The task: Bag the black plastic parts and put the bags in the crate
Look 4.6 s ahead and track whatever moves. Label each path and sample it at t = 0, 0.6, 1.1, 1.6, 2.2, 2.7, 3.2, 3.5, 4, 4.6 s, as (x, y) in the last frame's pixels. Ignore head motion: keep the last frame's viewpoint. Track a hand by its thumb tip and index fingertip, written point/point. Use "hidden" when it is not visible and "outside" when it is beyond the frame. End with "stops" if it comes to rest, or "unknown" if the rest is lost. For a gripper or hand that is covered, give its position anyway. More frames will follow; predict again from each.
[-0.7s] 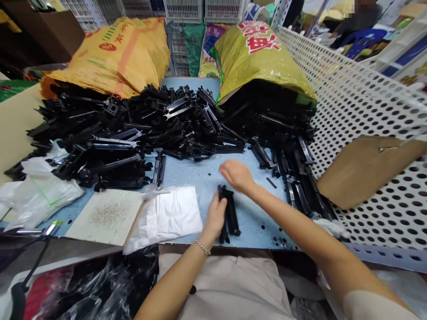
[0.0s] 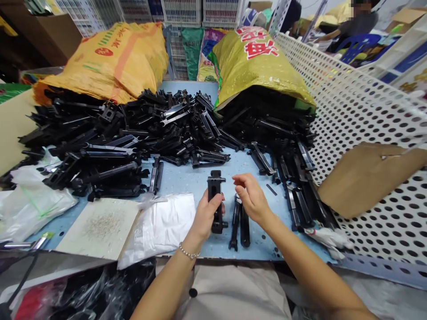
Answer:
black plastic part: (216, 201) (205, 206) (239, 185) stops
black plastic part: (211, 159) (211, 159) (211, 165) (208, 223) (201, 213) (223, 224) hidden hidden hidden hidden
black plastic part: (261, 159) (261, 159) (261, 159) (261, 159) (261, 159) (239, 180) (213, 210) (206, 211) (203, 222) (185, 211)
left hand: (223, 194)/(222, 195) (208, 194)/(203, 190) (217, 201)/(209, 189) (212, 206)/(217, 210) (203, 204)/(193, 195) (222, 207)/(212, 188) (218, 206)/(218, 204) (206, 202)/(208, 199) (204, 207)/(206, 210) (187, 203)/(179, 197)
right hand: (233, 192)/(230, 185) (215, 228)/(217, 229) (217, 174)/(217, 168) (217, 192)/(216, 191) (227, 200)/(224, 205) (246, 186)/(239, 182) (224, 186)/(227, 199) (215, 245)/(215, 235) (204, 260)/(215, 248) (212, 214)/(214, 229)

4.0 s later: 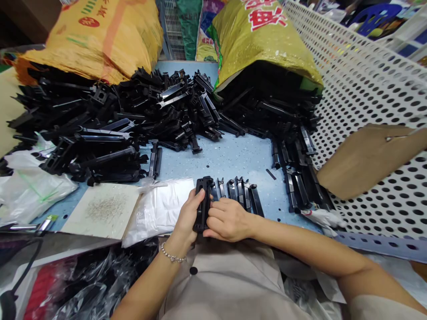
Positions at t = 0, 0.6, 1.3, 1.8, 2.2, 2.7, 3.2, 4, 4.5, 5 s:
black plastic part: (203, 204) (185, 194) (215, 173) stops
black plastic part: hidden hidden (208, 156) (212, 195) (200, 198) (207, 182) (213, 193) (191, 181) (180, 204) (106, 295)
clear plastic bag: hidden hidden hidden hidden hidden hidden (172, 204) (169, 208) (173, 204) (120, 290)
left hand: (204, 189)/(206, 193) (187, 185)/(179, 181) (203, 177)/(200, 169) (214, 196)/(208, 179) (202, 193)/(201, 185) (206, 175)/(208, 174) (193, 203)/(189, 201) (169, 210)/(177, 206) (178, 231)/(187, 203) (111, 287)/(119, 262)
right hand: (204, 237)/(215, 228) (212, 195)/(214, 210) (212, 167)/(216, 166) (221, 178)/(221, 183) (230, 213)/(230, 213) (243, 176)/(241, 170) (215, 211)/(211, 201) (194, 191)/(192, 192) (194, 202)/(190, 219) (191, 203)/(188, 201)

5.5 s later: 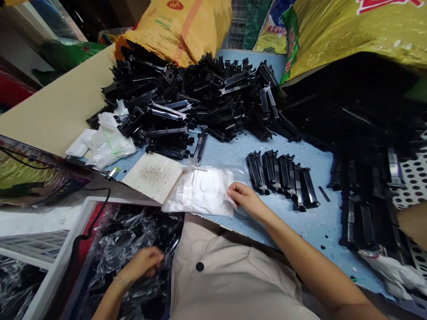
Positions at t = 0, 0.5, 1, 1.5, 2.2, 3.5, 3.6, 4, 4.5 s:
black plastic part: (272, 172) (272, 172) (272, 172) hidden hidden (256, 172) (250, 164) (250, 167) (242, 165)
black plastic part: (257, 172) (257, 172) (257, 172) (260, 162) (273, 178) hidden hidden hidden hidden
clear plastic bag: (217, 188) (219, 182) (222, 178) (229, 186) (250, 184) hidden hidden hidden hidden
left hand: (171, 257)/(161, 266) (212, 185)/(211, 187) (214, 188)/(204, 190) (209, 187)/(217, 181) (239, 183)/(243, 167) unknown
right hand: (225, 192)/(230, 198) (221, 175)/(223, 185) (220, 178)/(224, 184) (253, 154)/(259, 154) (278, 190)/(284, 180) (267, 167)/(258, 164) (260, 168)/(255, 163) (252, 180)/(247, 178) (240, 178)/(237, 180)

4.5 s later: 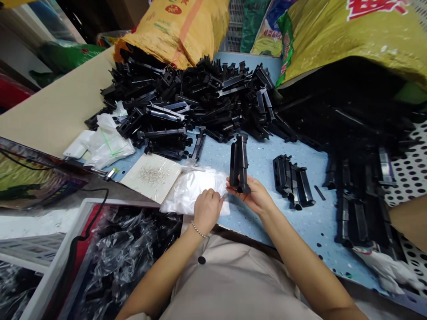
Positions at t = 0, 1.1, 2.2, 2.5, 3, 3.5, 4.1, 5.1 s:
black plastic part: (283, 175) (283, 175) (283, 175) (283, 175) (283, 175) (283, 175) (283, 175) (299, 152)
black plastic part: (239, 164) (235, 169) (233, 206) (222, 193) (140, 259) hidden hidden hidden
clear plastic bag: (206, 189) (206, 193) (203, 185) (209, 188) (150, 251) hidden hidden hidden
clear plastic bag: hidden hidden hidden hidden (233, 194) (217, 191) (231, 180) (257, 172)
left hand: (222, 200)/(219, 203) (216, 202)/(208, 203) (200, 198)/(206, 179) (214, 215)/(226, 190) (153, 265)/(157, 256) (181, 242)/(179, 245) (235, 190)/(229, 188) (240, 182)/(244, 176)
right hand: (238, 177)/(234, 179) (236, 183)/(231, 185) (239, 213)/(233, 219) (226, 202)/(222, 209) (221, 206)/(216, 197) (225, 179)/(227, 182) (233, 167)/(235, 170) (299, 141)/(303, 138)

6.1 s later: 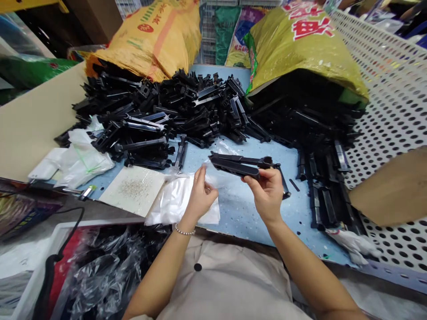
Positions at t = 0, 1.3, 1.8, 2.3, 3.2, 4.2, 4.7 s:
black plastic part: (283, 182) (283, 182) (273, 171) (272, 179) (219, 170) (224, 208) (199, 195)
black plastic part: (239, 166) (241, 184) (127, 266) hidden hidden hidden hidden
clear plastic bag: (219, 160) (233, 180) (142, 262) hidden hidden hidden hidden
clear plastic bag: hidden hidden hidden hidden (198, 200) (191, 194) (200, 200)
left hand: (214, 188)/(207, 164) (236, 201)/(235, 169) (138, 262)/(136, 257) (165, 260)/(164, 267) (202, 199)/(201, 203) (193, 208)/(202, 189) (195, 226)/(206, 204)
right hand: (248, 177)/(259, 173) (245, 197)/(241, 196) (263, 182)/(260, 173) (274, 189)/(274, 189) (218, 183)/(217, 186) (228, 215)/(221, 223) (211, 211)/(210, 211)

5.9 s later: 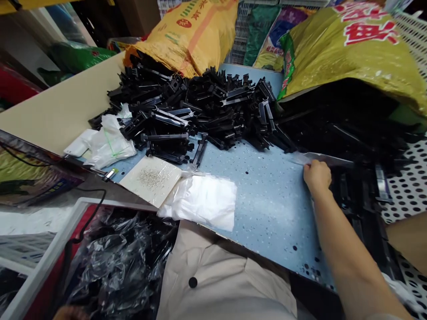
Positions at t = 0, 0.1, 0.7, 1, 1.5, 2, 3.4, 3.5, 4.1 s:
stack of clear plastic bags: (202, 200) (202, 200) (197, 197) (192, 198) (194, 199) (191, 199) stops
right hand: (306, 167)/(309, 165) (297, 170)/(296, 171) (192, 201)/(185, 200) (194, 200)/(182, 194) (186, 187)/(186, 179) (195, 186)/(191, 181) (194, 182)/(189, 180) (195, 165)/(197, 159) (242, 187)/(236, 194)

